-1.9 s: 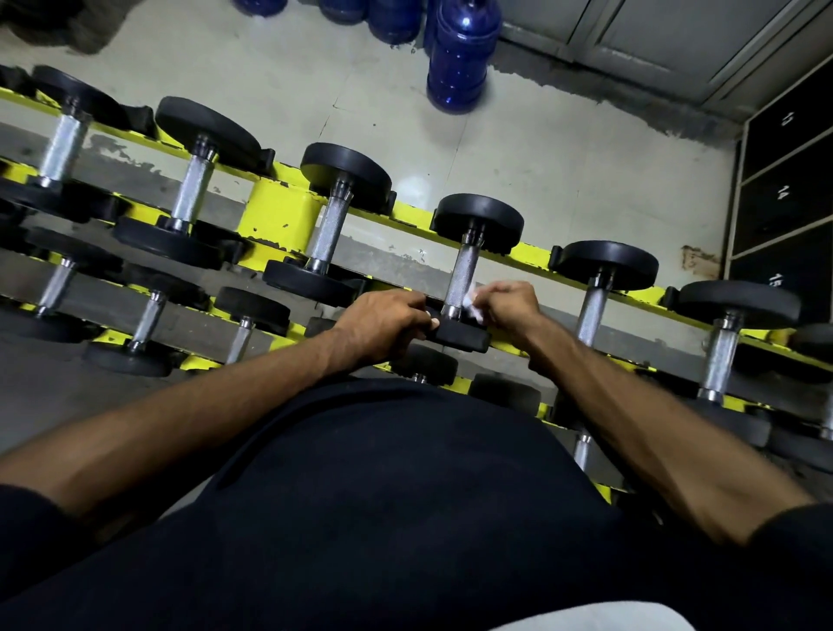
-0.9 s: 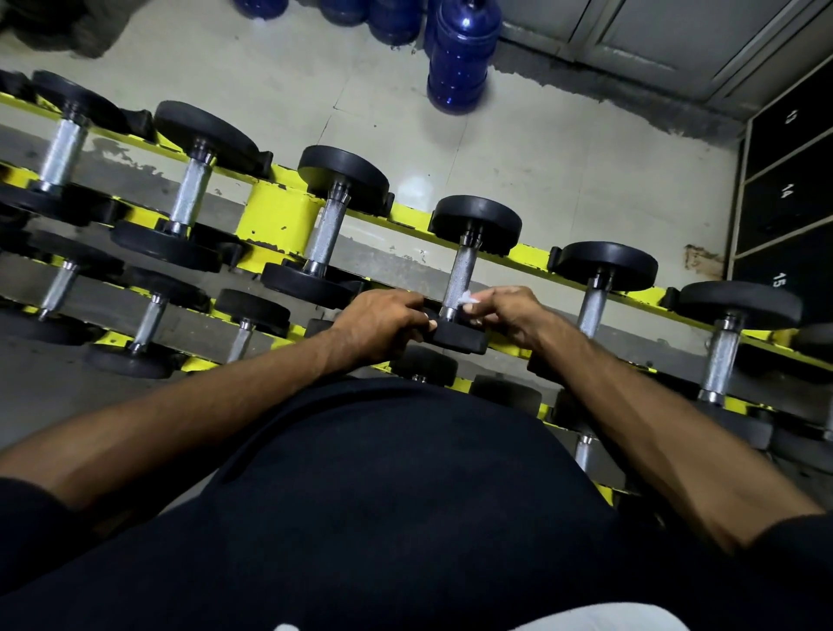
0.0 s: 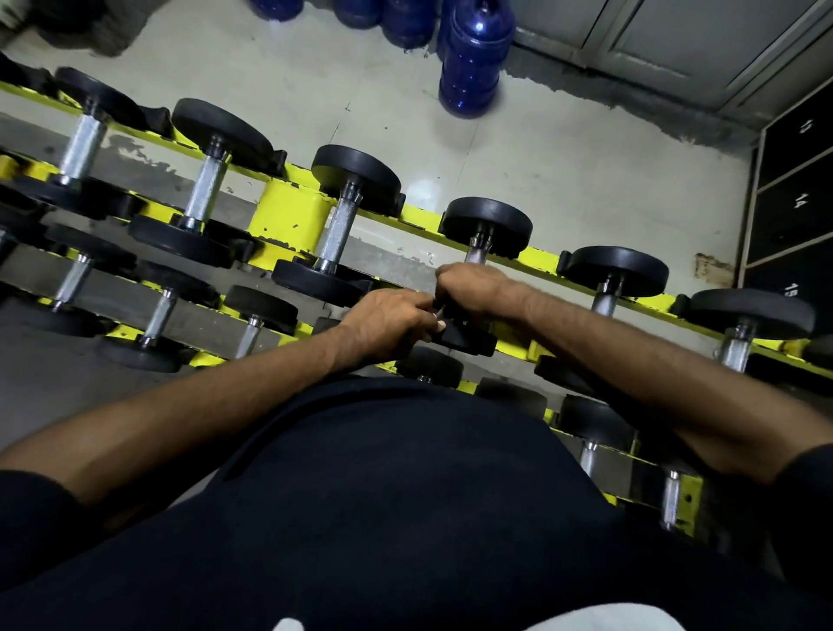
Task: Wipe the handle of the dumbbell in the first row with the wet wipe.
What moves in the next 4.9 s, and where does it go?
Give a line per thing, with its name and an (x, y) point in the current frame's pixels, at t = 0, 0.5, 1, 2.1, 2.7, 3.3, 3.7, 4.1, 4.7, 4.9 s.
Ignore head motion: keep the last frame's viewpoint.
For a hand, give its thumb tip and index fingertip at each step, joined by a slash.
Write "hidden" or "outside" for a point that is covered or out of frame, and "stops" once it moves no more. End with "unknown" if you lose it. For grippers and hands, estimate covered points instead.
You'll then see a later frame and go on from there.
small white wet wipe: (458, 278) (459, 268) (483, 286) (486, 281) (482, 274) (479, 266) (482, 294) (451, 296) stops
right hand: (447, 301)/(446, 292) (469, 261)/(466, 255) (482, 289)/(480, 281) (483, 263)/(491, 251) (460, 277)/(462, 273) (476, 276)/(484, 265) (484, 294)/(484, 281) (455, 299)/(453, 296) (458, 274)/(452, 268) (460, 299)/(459, 298)

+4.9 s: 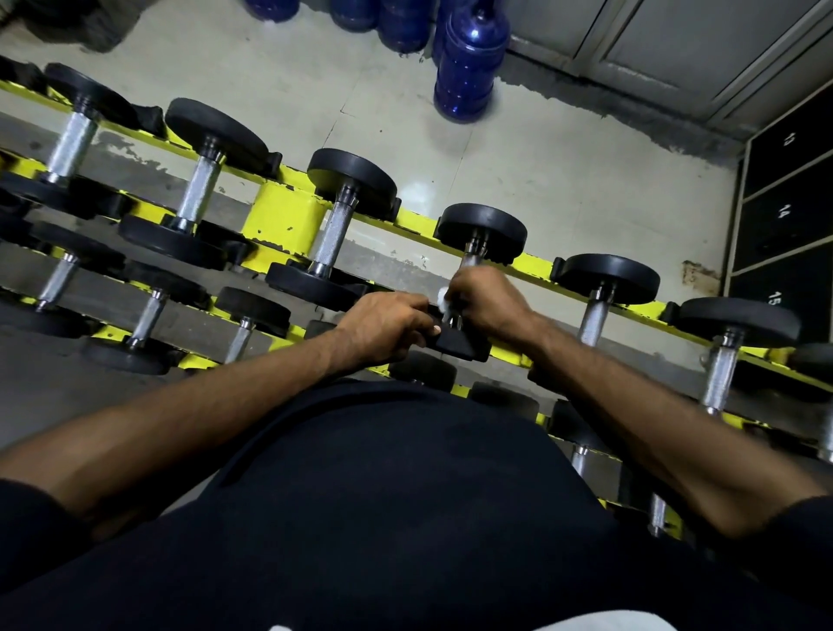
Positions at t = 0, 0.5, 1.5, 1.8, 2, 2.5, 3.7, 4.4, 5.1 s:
small white wet wipe: (444, 297) (448, 293) (456, 286) (482, 273) (475, 312) (475, 308) (463, 320) (477, 310) (526, 345)
left hand: (422, 340)/(433, 329) (420, 340)/(432, 330) (421, 343)/(431, 331) (423, 342)/(430, 331) (422, 340)/(431, 329) (423, 340)/(431, 329) (417, 342)/(431, 328) (448, 333)/(440, 323) (530, 348)/(519, 344)
right hand: (455, 304)/(454, 303) (487, 280)/(487, 262) (462, 294)/(461, 286) (476, 278)/(478, 272) (474, 312)/(472, 303) (482, 311)/(470, 299) (475, 327)/(476, 327) (480, 321)/(482, 308) (534, 362)/(523, 341)

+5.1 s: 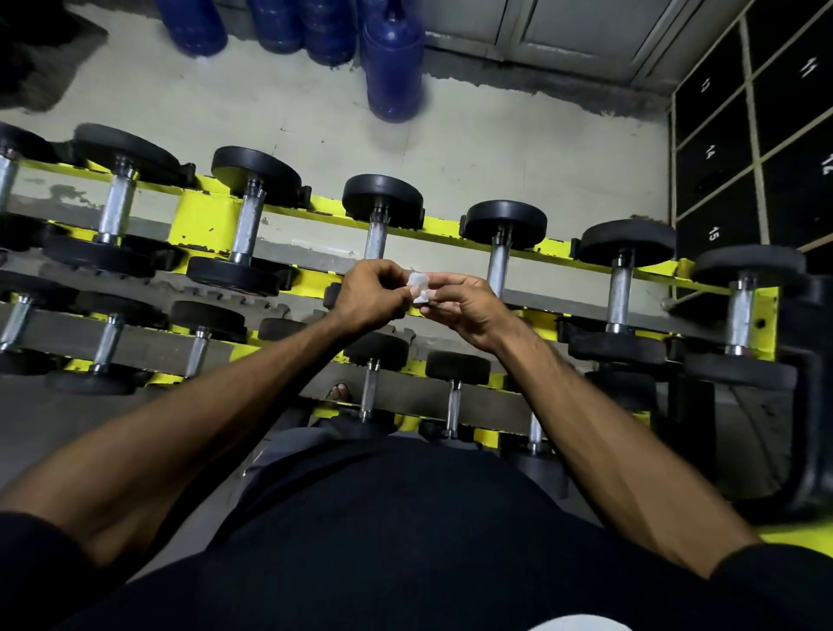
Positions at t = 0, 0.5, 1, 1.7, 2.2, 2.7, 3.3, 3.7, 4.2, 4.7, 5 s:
small white wet wipe: (418, 286) (435, 299) (433, 289) (517, 301) (478, 302) (473, 298) (488, 303) (498, 306) (489, 287) (484, 290) (481, 292)
left hand: (420, 287)/(411, 287) (431, 309)/(427, 295) (428, 297)/(426, 286) (480, 317)/(482, 305) (483, 322)/(477, 320) (488, 327)/(479, 312) stops
right hand: (427, 300)/(417, 284) (440, 301)/(439, 294) (437, 300)/(435, 296) (518, 307)/(522, 299) (495, 304)/(484, 296) (484, 302)/(484, 297) (509, 310)/(490, 310) (503, 310)/(502, 301) (500, 292)/(492, 282) (477, 295)/(481, 290) (490, 289)/(496, 291)

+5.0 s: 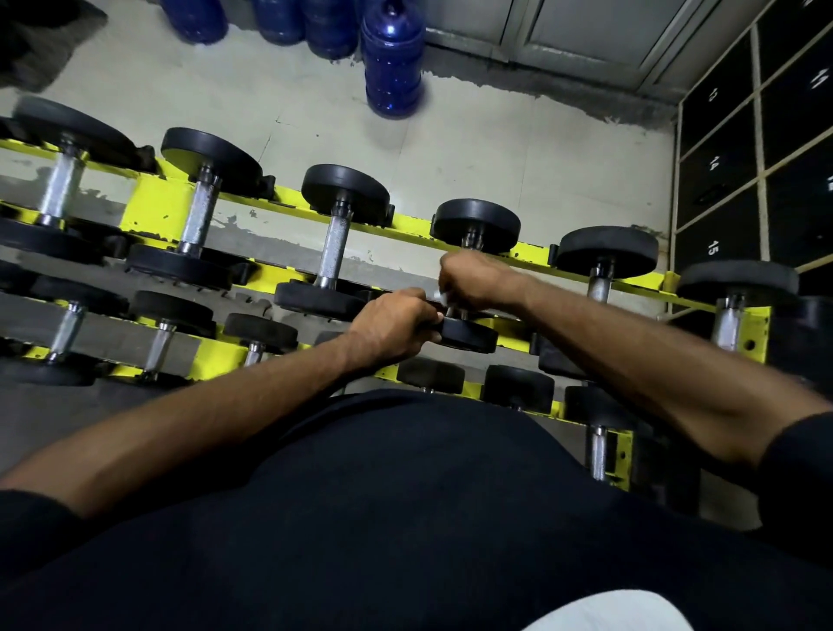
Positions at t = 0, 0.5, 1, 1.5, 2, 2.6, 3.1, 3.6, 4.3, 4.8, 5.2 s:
small white wet wipe: (444, 298) (476, 291) (480, 284) (450, 309) (457, 310) (465, 311) (473, 305) (452, 295) (465, 283) (474, 275) (476, 294)
right hand: (454, 294)/(460, 297) (474, 294)/(475, 286) (479, 292)/(475, 284) (455, 310)/(450, 302) (438, 297)/(434, 289) (474, 312)/(474, 301) (475, 315)/(458, 315) (458, 303)/(455, 294) (439, 289)/(441, 281) (470, 282)/(475, 272) (482, 299)/(479, 290)

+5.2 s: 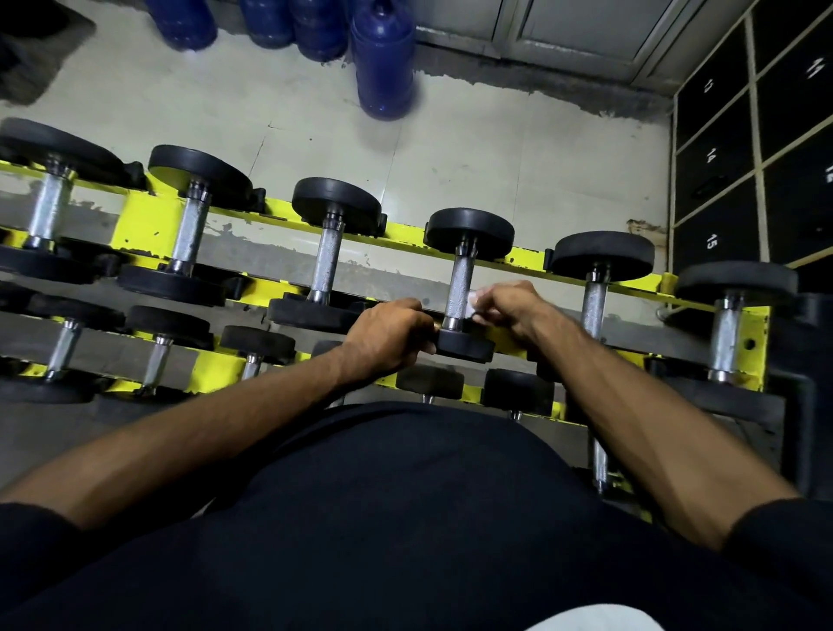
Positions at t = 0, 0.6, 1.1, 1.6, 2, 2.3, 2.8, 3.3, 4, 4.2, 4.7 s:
small white wet wipe: (471, 303) (479, 283) (468, 255) (462, 257) (458, 258) (467, 279) (476, 276) (468, 272) (471, 283) (471, 286) (473, 293)
right hand: (478, 307)/(474, 299) (474, 275)/(477, 267) (464, 254)/(474, 250) (459, 273)/(447, 267) (458, 271)/(457, 265) (460, 289)/(464, 279) (473, 281)/(473, 267) (461, 283)/(471, 262) (435, 299)/(438, 292) (451, 279)/(448, 272) (471, 295)/(473, 293)

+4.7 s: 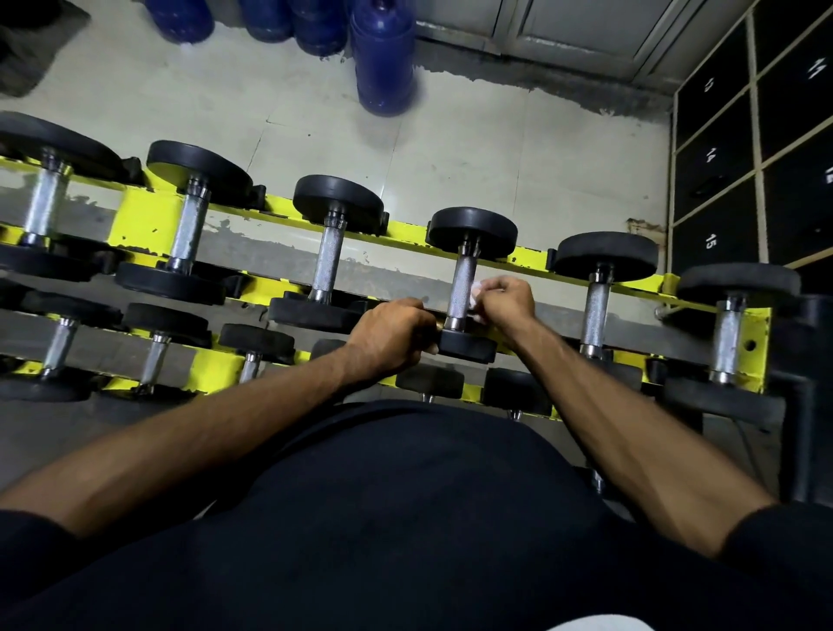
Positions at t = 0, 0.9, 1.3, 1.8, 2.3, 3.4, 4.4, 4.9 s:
small white wet wipe: (476, 293) (452, 314) (434, 282) (436, 306) hidden hidden (478, 266) (454, 253)
right hand: (474, 295)/(476, 293) (455, 319)/(454, 315) (439, 284)/(428, 275) (443, 306)/(437, 294) (447, 317)/(447, 315) (453, 279)/(452, 277) (473, 266)/(482, 262) (461, 283)/(455, 271)

